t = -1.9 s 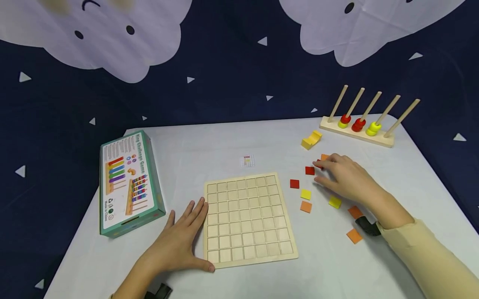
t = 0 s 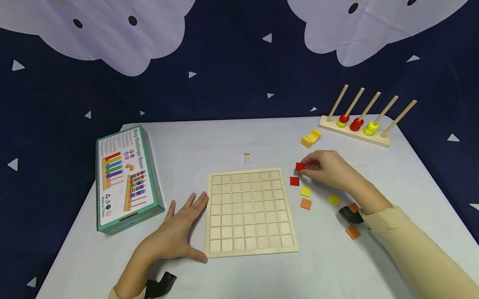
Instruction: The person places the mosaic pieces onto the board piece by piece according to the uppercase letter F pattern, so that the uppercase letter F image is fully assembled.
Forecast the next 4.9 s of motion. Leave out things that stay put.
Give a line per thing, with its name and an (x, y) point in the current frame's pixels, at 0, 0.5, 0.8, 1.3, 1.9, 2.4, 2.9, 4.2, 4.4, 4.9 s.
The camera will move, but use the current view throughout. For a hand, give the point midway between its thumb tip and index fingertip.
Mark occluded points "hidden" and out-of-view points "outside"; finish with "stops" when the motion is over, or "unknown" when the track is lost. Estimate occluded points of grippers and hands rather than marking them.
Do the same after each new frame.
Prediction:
red square tile: (300, 167) (275, 171) (258, 175) (240, 183) (235, 186) stops
right hand: (303, 170) (278, 174) (261, 178) (242, 185) (237, 189) (238, 189) (237, 189) (294, 181) stops

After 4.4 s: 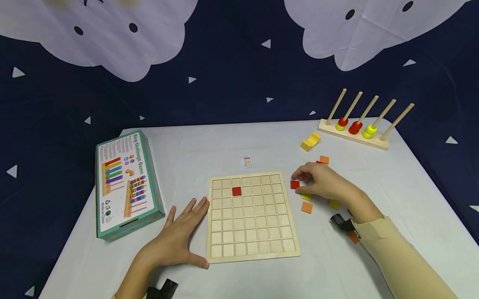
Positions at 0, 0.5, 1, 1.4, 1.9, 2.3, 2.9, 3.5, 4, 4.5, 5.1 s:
red square tile: (295, 184) (294, 183) (292, 181) (281, 179) (265, 181) (254, 187) (247, 189) stops
right hand: (296, 185) (295, 185) (294, 183) (283, 181) (267, 183) (256, 189) (249, 191) (248, 192) (249, 192) (271, 177) (307, 165)

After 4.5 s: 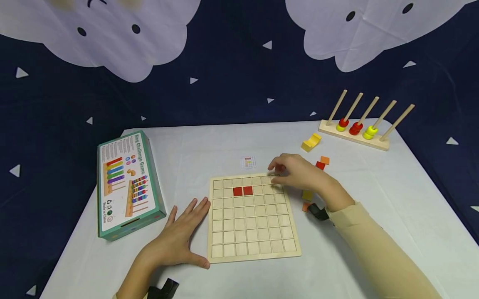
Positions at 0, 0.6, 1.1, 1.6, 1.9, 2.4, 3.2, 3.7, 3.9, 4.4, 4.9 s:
red square tile: (320, 165) (320, 165) (320, 165) (320, 165) (320, 166) (320, 169) (317, 168) (295, 171) (286, 174) (267, 181) (259, 187)
right hand: (272, 177) (308, 166) (321, 167) (320, 168) (320, 170) (322, 171) (320, 171) (298, 173) (288, 176) (270, 183) (261, 189)

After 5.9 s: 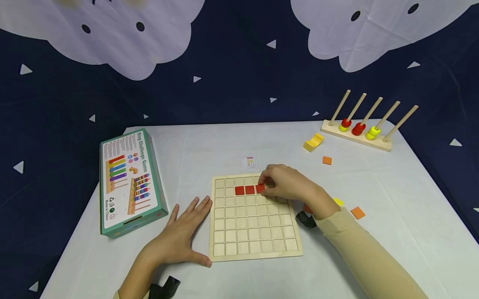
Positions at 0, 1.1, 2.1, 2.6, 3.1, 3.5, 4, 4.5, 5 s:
orange square tile: (327, 160) (327, 160) (327, 160) (327, 160) (315, 163) (290, 172) (260, 187) (243, 197) (240, 200)
right hand: (262, 191) (283, 174) (329, 162) (330, 163) (318, 165) (294, 174) (264, 189) (246, 198) (242, 201)

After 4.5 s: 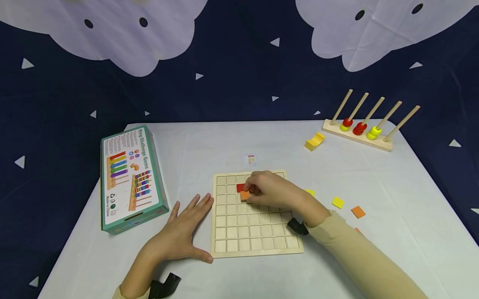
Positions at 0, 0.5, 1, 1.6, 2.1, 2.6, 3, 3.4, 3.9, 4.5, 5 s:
right hand: (248, 197) (243, 199) (243, 199) (243, 199) (244, 198) (274, 193) (309, 198) (313, 205) (311, 209) stops

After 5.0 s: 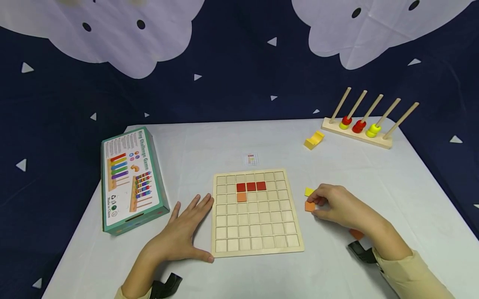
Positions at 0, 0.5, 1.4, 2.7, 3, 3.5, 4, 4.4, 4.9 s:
orange square tile: (310, 206) (302, 201) (259, 204) (243, 207) stops
right hand: (312, 209) (305, 203) (261, 206) (244, 209) (244, 208) (244, 209) (259, 205) (292, 197) (342, 198)

